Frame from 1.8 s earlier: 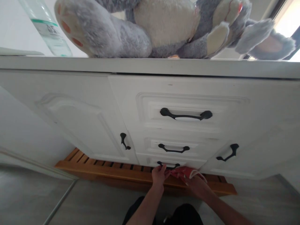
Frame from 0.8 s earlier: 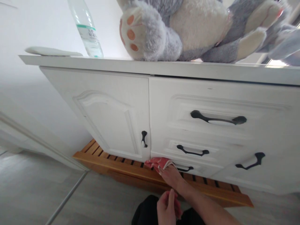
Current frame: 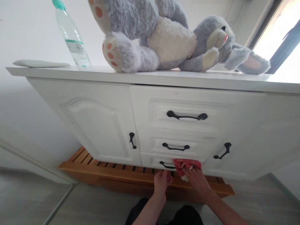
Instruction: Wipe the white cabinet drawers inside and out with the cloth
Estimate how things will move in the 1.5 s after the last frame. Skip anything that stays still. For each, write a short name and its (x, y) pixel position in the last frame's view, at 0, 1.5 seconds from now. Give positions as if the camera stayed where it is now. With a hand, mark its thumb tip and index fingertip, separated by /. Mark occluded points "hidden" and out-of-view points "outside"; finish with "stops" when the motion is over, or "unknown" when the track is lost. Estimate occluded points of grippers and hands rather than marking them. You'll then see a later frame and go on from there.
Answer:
red and white cloth: (187, 166) (152, 166)
left hand: (167, 169)/(167, 174) (178, 179)/(179, 180)
right hand: (192, 174)/(182, 165) (153, 171)/(149, 162)

